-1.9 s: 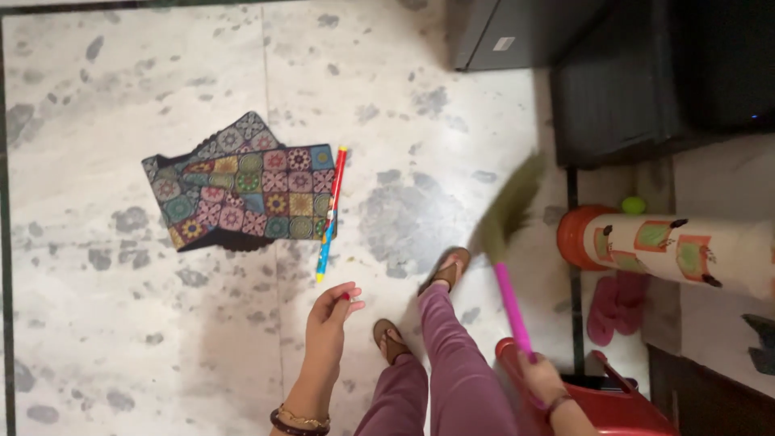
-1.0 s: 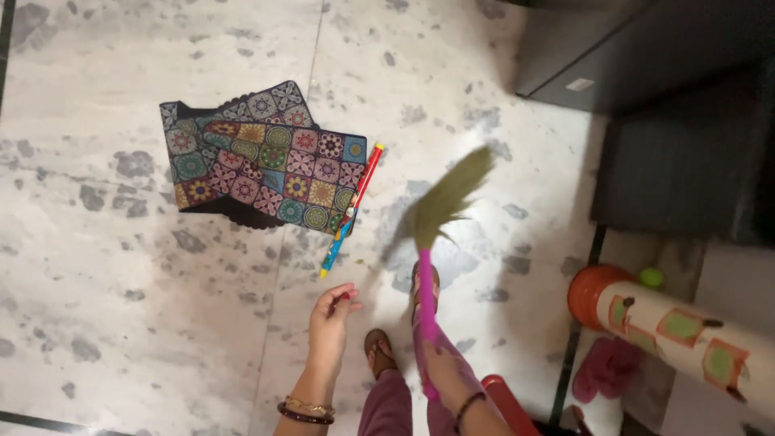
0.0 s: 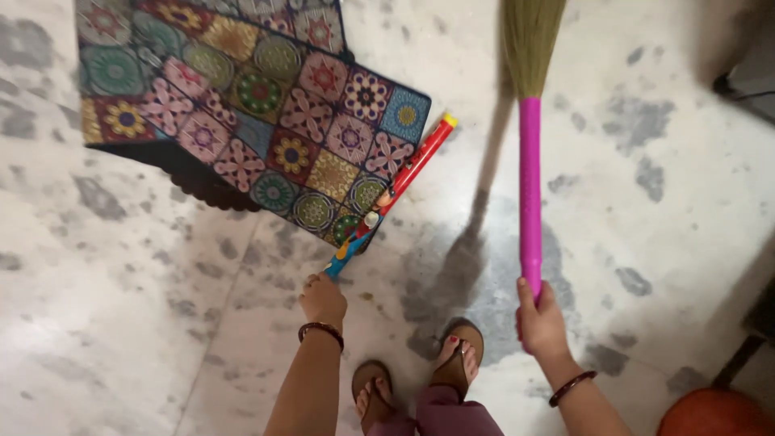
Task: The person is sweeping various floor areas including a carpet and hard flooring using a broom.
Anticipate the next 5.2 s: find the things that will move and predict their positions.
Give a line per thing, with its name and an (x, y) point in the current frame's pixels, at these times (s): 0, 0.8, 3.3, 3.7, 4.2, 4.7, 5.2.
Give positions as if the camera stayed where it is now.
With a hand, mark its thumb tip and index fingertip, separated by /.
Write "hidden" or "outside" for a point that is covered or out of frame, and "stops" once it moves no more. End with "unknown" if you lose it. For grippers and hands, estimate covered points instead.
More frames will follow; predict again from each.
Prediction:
grass broom with pink handle: (529, 103) (557, 246) outside (752, 266) (663, 232) outside outside
red and blue cartoon tube: (383, 203) (679, 262) hidden hidden hidden hidden hidden
left hand: (332, 289)/(318, 275) (427, 417)/(416, 399) outside (463, 380)/(420, 338) outside (272, 350)/(253, 348) (295, 174)/(278, 189)
right hand: (521, 280)/(522, 292) outside outside outside outside (435, 274)/(458, 261) (335, 133)/(349, 130)

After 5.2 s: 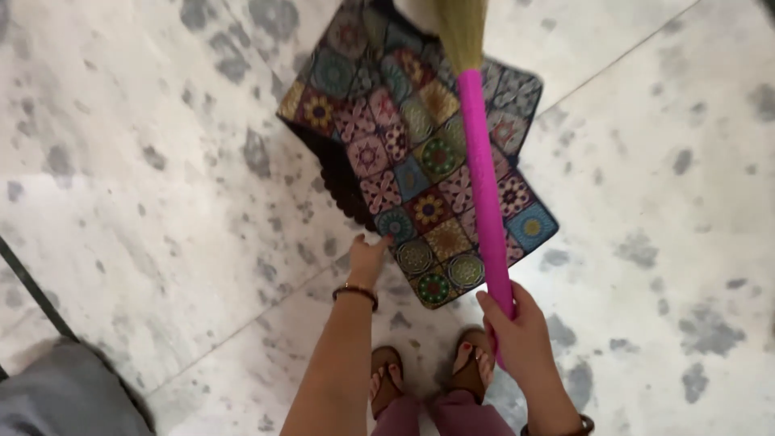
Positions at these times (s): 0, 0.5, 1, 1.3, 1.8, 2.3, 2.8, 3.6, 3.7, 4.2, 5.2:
grass broom with pink handle: (470, 78) (467, 76) (535, 85) (599, 175) (612, 265) outside outside outside outside outside outside
patterned and brown floor mats: (418, 155) (407, 165) (399, 167) (349, 295) outside hidden hidden hidden hidden outside outside
left hand: (390, 239)/(364, 233) (375, 201)/(367, 223) (370, 181)/(361, 182) (310, 247)/(303, 234) outside unknown
right hand: (483, 292)/(487, 285) (481, 267)/(484, 264) (523, 335)/(526, 322) outside/(609, 433) outside outside outside outside outside outside outside

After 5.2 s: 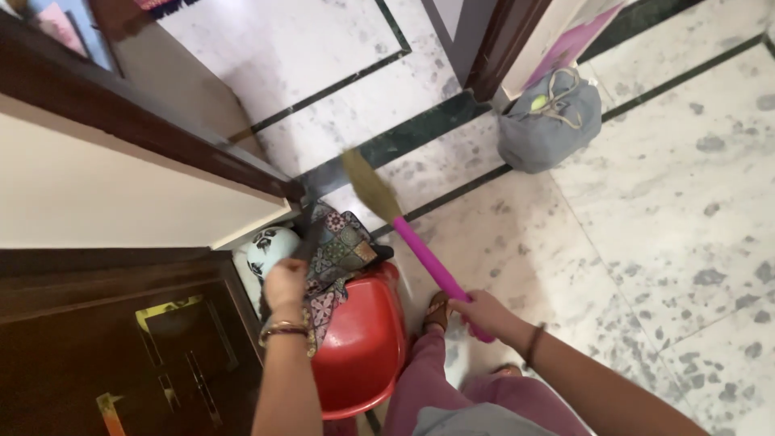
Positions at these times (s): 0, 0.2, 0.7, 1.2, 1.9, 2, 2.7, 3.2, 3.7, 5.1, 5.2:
grass broom with pink handle: (398, 223) (407, 239) (551, 302) (511, 264) (585, 330) (644, 327) (513, 351) (551, 298) (446, 274) (511, 269) (540, 293)
patterned and brown floor mats: (329, 257) (300, 285) stops
left hand: (301, 265)/(301, 264) (380, 279)/(380, 275) (420, 303)/(424, 294) (454, 315)/(459, 304) (448, 346)/(455, 336) (461, 357)/(468, 346) (507, 357)/(511, 344) (475, 348)/(478, 333) (400, 334)/(414, 309) (390, 334)/(401, 304) (406, 338)/(420, 310)
right hand: (451, 302)/(456, 310) (450, 303)/(449, 283) (544, 371)/(548, 362) (512, 381)/(522, 360) (560, 402)/(565, 395) (590, 398)/(603, 389) outside/(540, 422) (561, 414)/(570, 394) (482, 351)/(484, 333) (519, 358)/(528, 343) (542, 380)/(552, 366)

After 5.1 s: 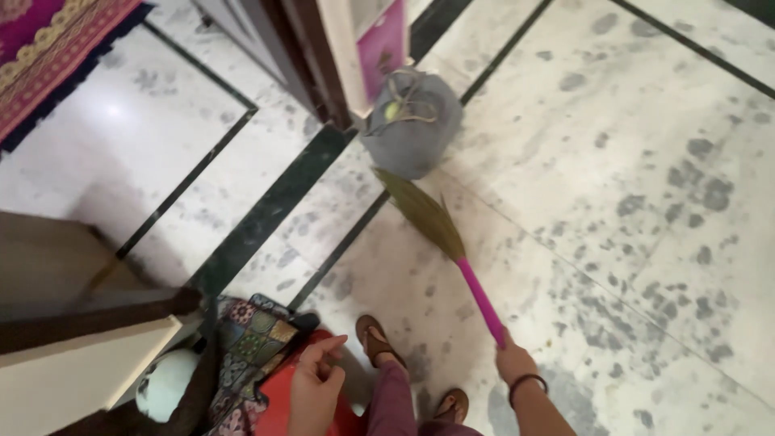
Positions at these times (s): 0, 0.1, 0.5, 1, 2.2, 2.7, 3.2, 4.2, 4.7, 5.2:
grass broom with pink handle: (463, 262) (498, 273) (557, 227) (547, 218) (547, 104) (540, 81) (548, 63) (557, 124) (571, 134) (533, 161)
grey drawstring bag: (411, 122) (411, 122) (411, 122) (411, 122) (411, 122) (431, 109) (444, 85) (464, 105) (470, 161) (404, 247)
left hand: (340, 372)/(342, 340) (354, 370)/(359, 339) (376, 336)/(384, 304) (365, 241)/(374, 213) (399, 159)/(396, 153) (401, 129)/(399, 121) (410, 116)/(405, 115) (452, 147)/(442, 165) (440, 181)/(433, 203) (408, 272)/(395, 290)
right hand: (497, 343)/(503, 325) (528, 355)/(535, 338) (547, 327)/(562, 313) (539, 286)/(547, 282) (494, 154)/(491, 159) (450, 128)/(446, 130) (464, 120)/(454, 116) (531, 187)/(529, 192) (571, 209)/(571, 215) (555, 231)/(547, 237)

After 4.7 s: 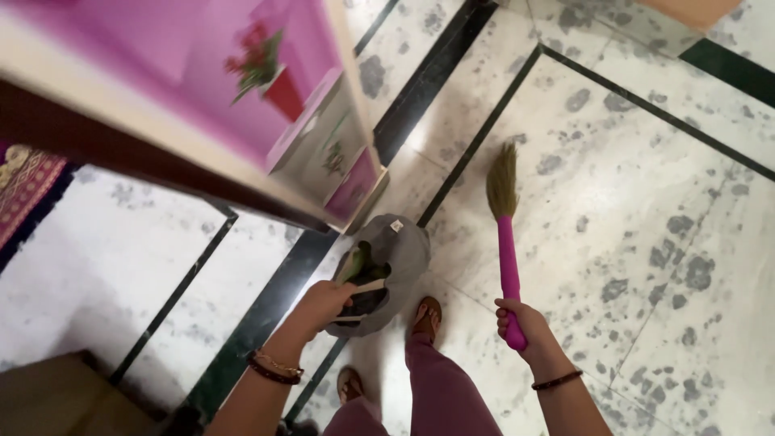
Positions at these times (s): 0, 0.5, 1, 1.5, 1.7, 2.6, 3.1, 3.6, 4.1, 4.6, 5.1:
grass broom with pink handle: (504, 219) (456, 258) (354, 308) (323, 313) (370, 287) (512, 214) (425, 299) (620, 237) (524, 310) (580, 362) (423, 369)
grey drawstring bag: (378, 272) (325, 344) (275, 361) (229, 369) (229, 369) (229, 369) (229, 369) (229, 369) hidden hidden hidden
left hand: (352, 286)/(346, 308) (336, 359)/(321, 381) (287, 380)/(278, 377) (331, 376)/(329, 362) (308, 375)/(310, 356) (311, 336)/(314, 324) (376, 310)/(378, 301) (397, 290)/(398, 284) (468, 215)/(474, 212) (473, 160)/(480, 163) (453, 150)/(457, 155)
right hand: (500, 302)/(501, 306) (475, 335)/(469, 338) (404, 420)/(408, 417) (382, 378)/(382, 349) (416, 364)/(420, 336) (480, 306)/(497, 300) (460, 390)/(469, 369) (568, 318)/(588, 317) (485, 385)/(504, 385) (452, 365)/(437, 371) (376, 335)/(357, 321)

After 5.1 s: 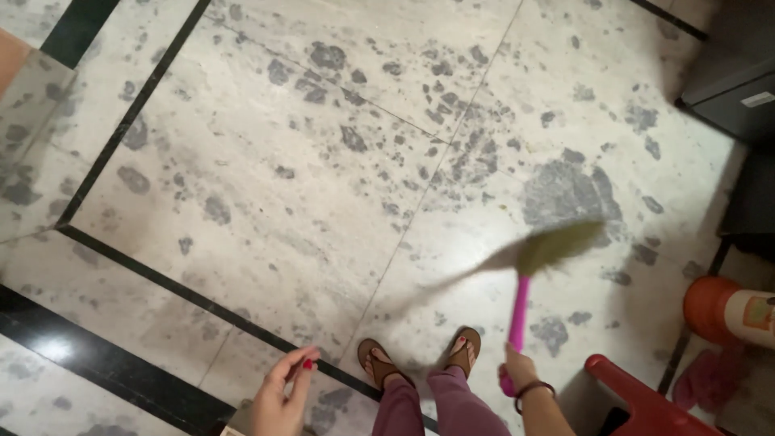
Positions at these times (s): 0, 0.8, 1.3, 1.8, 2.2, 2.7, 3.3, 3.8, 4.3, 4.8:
grass broom with pink handle: (523, 280) (519, 214) (398, 258) (477, 178) (626, 302) (567, 167) (540, 101) (639, 117) (502, 75) (649, 87)
left hand: (307, 364)/(310, 351) (315, 373)/(317, 358) (307, 375)/(310, 361) (334, 328)/(336, 313) (368, 270)/(370, 260) (397, 269)/(397, 264) (492, 190)/(488, 184) (519, 117)/(517, 114) (530, 47)/(528, 50) (607, 1)/(600, 8)
right hand: (508, 338)/(502, 363) (488, 309)/(485, 328) (394, 344)/(399, 365) (479, 285)/(479, 300) (583, 326)/(569, 335) (553, 236)/(548, 253) (557, 209)/(557, 220) (618, 173)/(612, 192) (552, 150)/(557, 160) (598, 108)/(589, 109)

